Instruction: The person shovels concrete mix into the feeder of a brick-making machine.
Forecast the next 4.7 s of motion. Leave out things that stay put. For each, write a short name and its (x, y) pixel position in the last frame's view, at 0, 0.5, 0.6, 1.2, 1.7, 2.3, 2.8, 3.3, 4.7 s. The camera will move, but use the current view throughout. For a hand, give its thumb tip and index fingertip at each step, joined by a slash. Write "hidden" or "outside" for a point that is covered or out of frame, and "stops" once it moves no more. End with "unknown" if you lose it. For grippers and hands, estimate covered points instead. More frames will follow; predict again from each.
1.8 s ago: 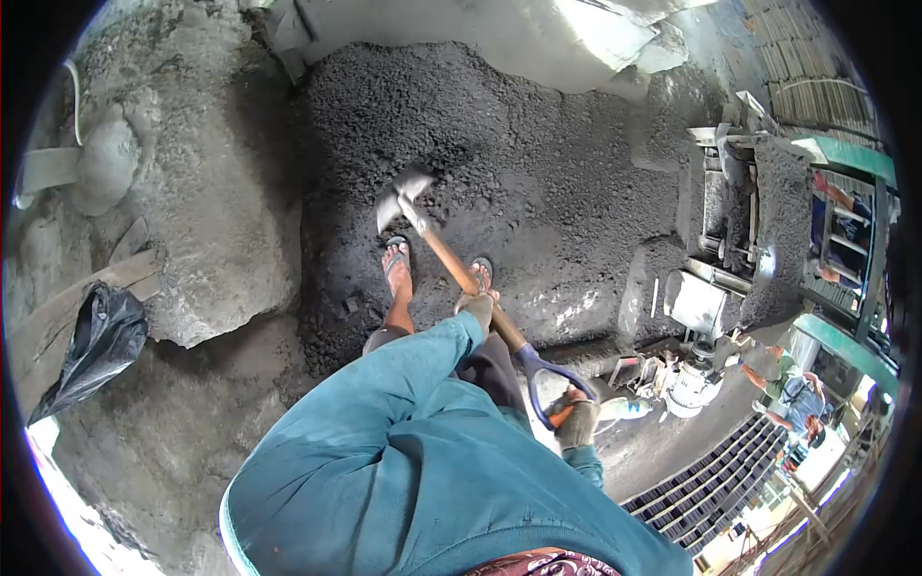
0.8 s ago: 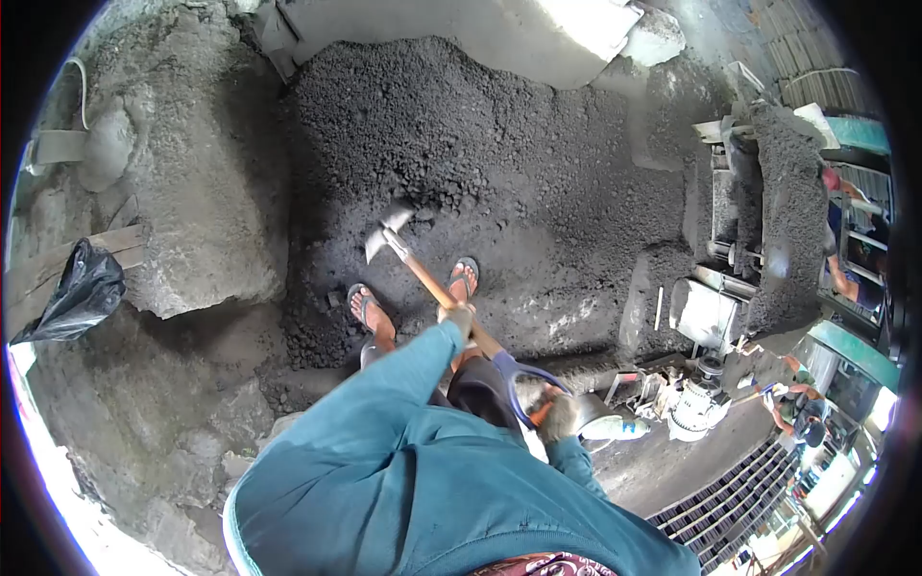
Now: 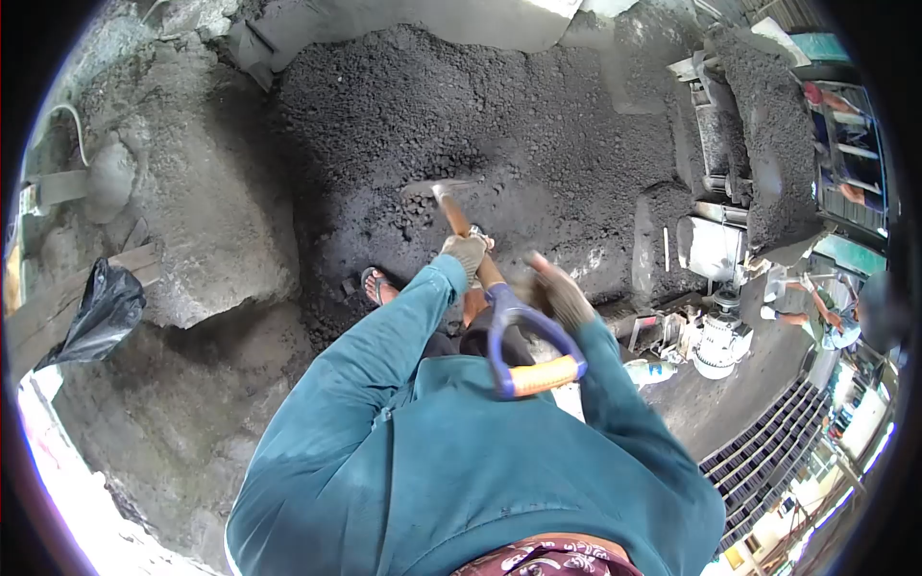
shovel with wooden shaft and blue-orange D-grip: (487, 271) (445, 248) (426, 252) (305, 395) (322, 324) (367, 333) (319, 370) (314, 223) (398, 191)
left hand: (485, 246)/(482, 244) (382, 304)/(383, 294) (366, 309)/(370, 301) (274, 467)/(282, 467) (300, 398)/(304, 399) (331, 413)/(330, 411) (329, 493)/(316, 487) (241, 357)/(241, 341) (301, 301)/(316, 307)
right hand: (539, 259)/(521, 266) (457, 208)/(457, 209) (440, 218)/(441, 218) (311, 355)/(315, 354) (324, 286)/(336, 285) (373, 297)/(380, 299) (324, 320)/(326, 318) (365, 132)/(370, 132) (407, 149)/(411, 149)

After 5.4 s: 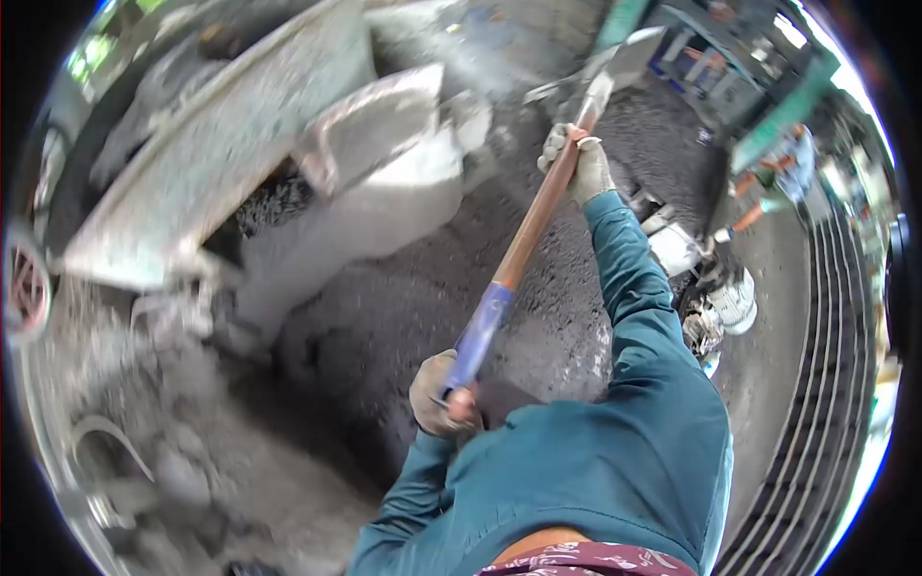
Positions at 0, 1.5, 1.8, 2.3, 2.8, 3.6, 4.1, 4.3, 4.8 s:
shovel with wooden shaft and blue-orange D-grip: (539, 216) (450, 386) (496, 188) (587, 220) (477, 444) (470, 443) (476, 403) (477, 402) (470, 452)
left hand: (465, 392)/(463, 378) (406, 505)/(420, 502) (356, 336)/(369, 328) (508, 351)/(473, 308) (473, 549)/(463, 547) (477, 540)/(468, 536) (443, 498)/(434, 491) (451, 501)/(441, 491) (468, 547)/(456, 542)
right hand: (567, 131)/(561, 135) (439, 351)/(443, 346) (520, 143)/(522, 149) (620, 167)/(620, 172) (464, 393)/(465, 397) (452, 394)/(455, 393) (473, 352)/(475, 355) (476, 352)/(479, 352) (461, 398)/(463, 396)

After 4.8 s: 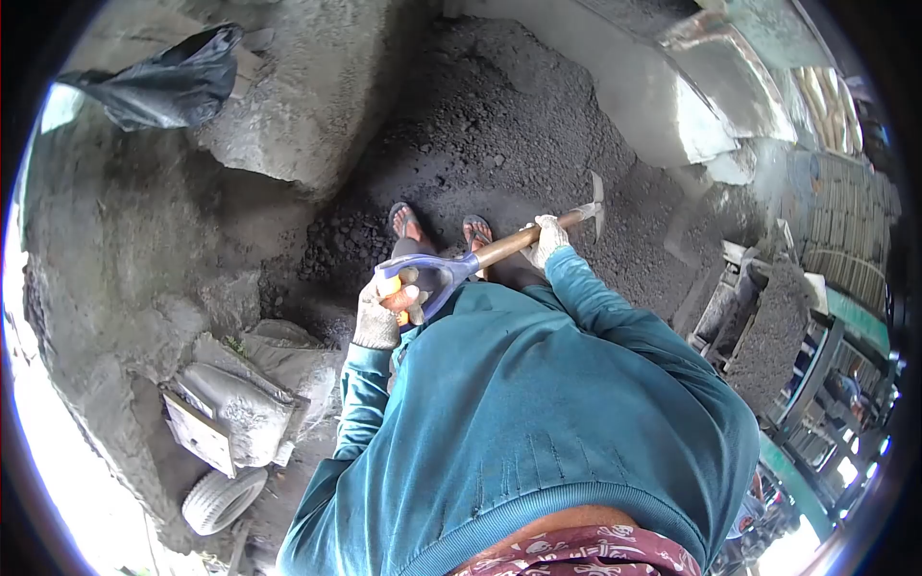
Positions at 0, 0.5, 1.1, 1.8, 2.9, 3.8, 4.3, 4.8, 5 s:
shovel with wooden shaft and blue-orange D-grip: (509, 245) (423, 236) (484, 275) (466, 287) (517, 355) (490, 324) (458, 285) (520, 298) (563, 321)
left hand: (413, 291)/(408, 274) (306, 311)/(332, 289) (435, 242)/(436, 248) (462, 272)/(466, 277) (503, 327)/(505, 330) (503, 303)/(505, 309) (451, 260)/(451, 266) (534, 285)/(533, 288) (582, 318)/(582, 320)
right hand: (539, 216)/(537, 218) (465, 194)/(466, 198) (618, 306)/(601, 291) (562, 329)/(564, 326) (539, 351)/(539, 354) (602, 374)/(601, 381) (527, 327)/(529, 322) (622, 342)/(624, 337) (660, 363)/(662, 360)

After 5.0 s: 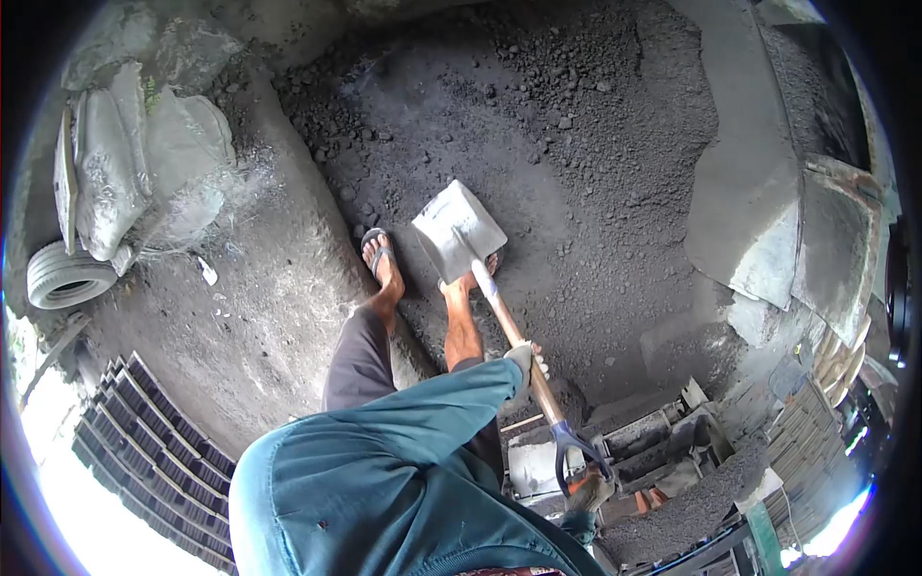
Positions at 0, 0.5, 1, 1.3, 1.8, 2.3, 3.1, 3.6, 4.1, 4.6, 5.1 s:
shovel with wooden shaft and blue-orange D-grip: (511, 331) (378, 260) (360, 207) (383, 224) (440, 349) hidden (602, 470) (521, 508) (623, 540) (648, 569) (559, 480)
left hand: (535, 344)/(534, 346) (391, 247)/(389, 251) (364, 186)/(366, 189) (406, 225)/(403, 231) (452, 286)/(451, 290) unknown
right hand: (590, 461)/(593, 459) (423, 373)/(430, 371) (404, 302)/(404, 304) (484, 357)/(483, 361) (505, 410)/(504, 426) unknown

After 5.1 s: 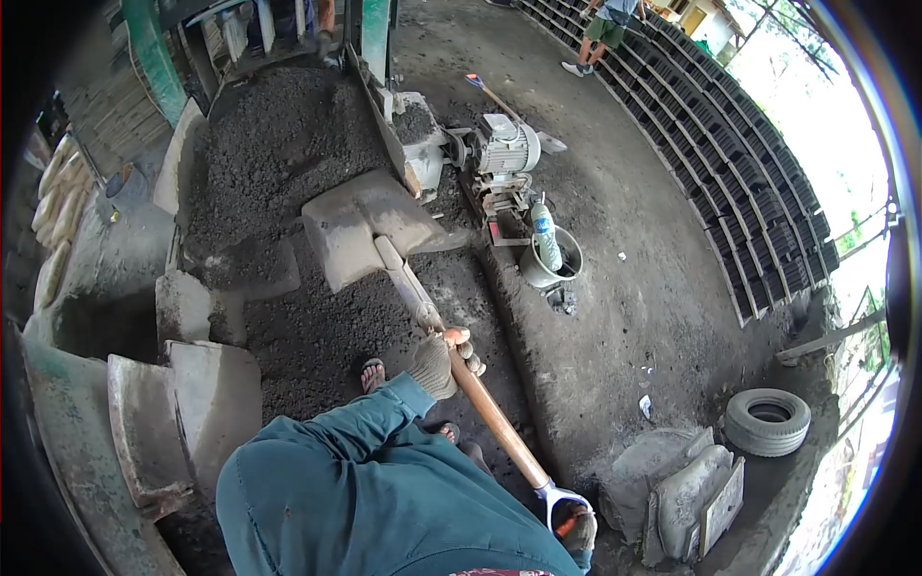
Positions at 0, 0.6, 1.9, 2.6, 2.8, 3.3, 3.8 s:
shovel with wooden shaft and blue-orange D-grip: (461, 372) (357, 215) (287, 138) (378, 341) (376, 341) (303, 261) (348, 255)
left hand: (463, 331)/(459, 336) (343, 145)/(343, 149) (255, 138)/(281, 128) (348, 316)/(352, 316) (345, 321)/(344, 324) (279, 241)/(283, 245) (343, 249)/(346, 253)
right hand: (569, 513)/(566, 511) (448, 353)/(448, 357) (430, 77)/(448, 55) (547, 327)/(547, 332) (528, 328)/(528, 334) (333, 270)/(328, 258) (397, 264)/(399, 265)

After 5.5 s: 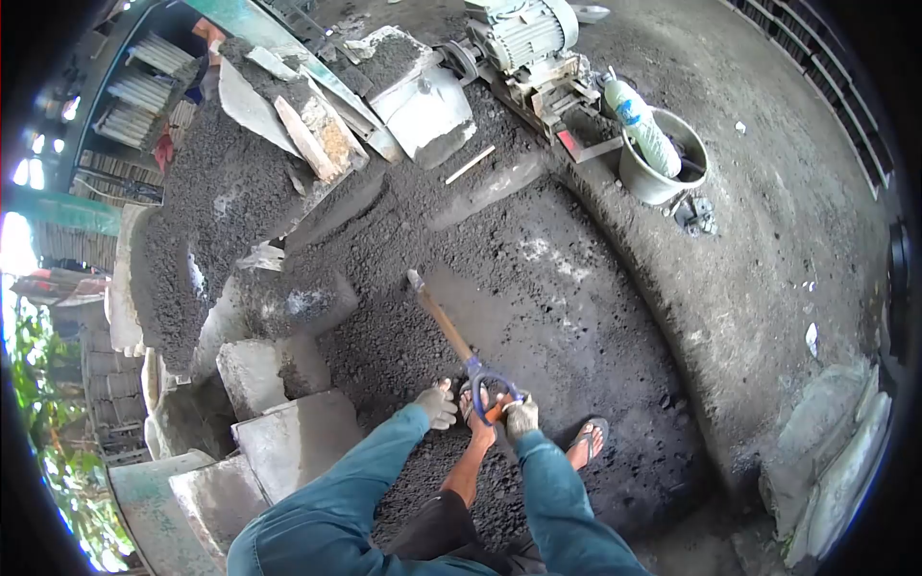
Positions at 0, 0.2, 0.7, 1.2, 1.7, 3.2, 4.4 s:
shovel with wooden shaft and blue-orange D-grip: (451, 336) (465, 350) (559, 453) (565, 514) (596, 506) (438, 519) (489, 365)
left hand: (446, 379)/(456, 400) (460, 359)/(482, 376) (563, 429)/(562, 433) (576, 508)/(583, 524) (606, 483)/(606, 490) (379, 503)/(400, 524) (506, 355)/(503, 361)
right hand: (499, 397)/(510, 392) (526, 433)/(532, 429) (631, 542)/(631, 538) (688, 552)/(683, 548) outside (644, 563)/(646, 557) (568, 474)/(577, 467)

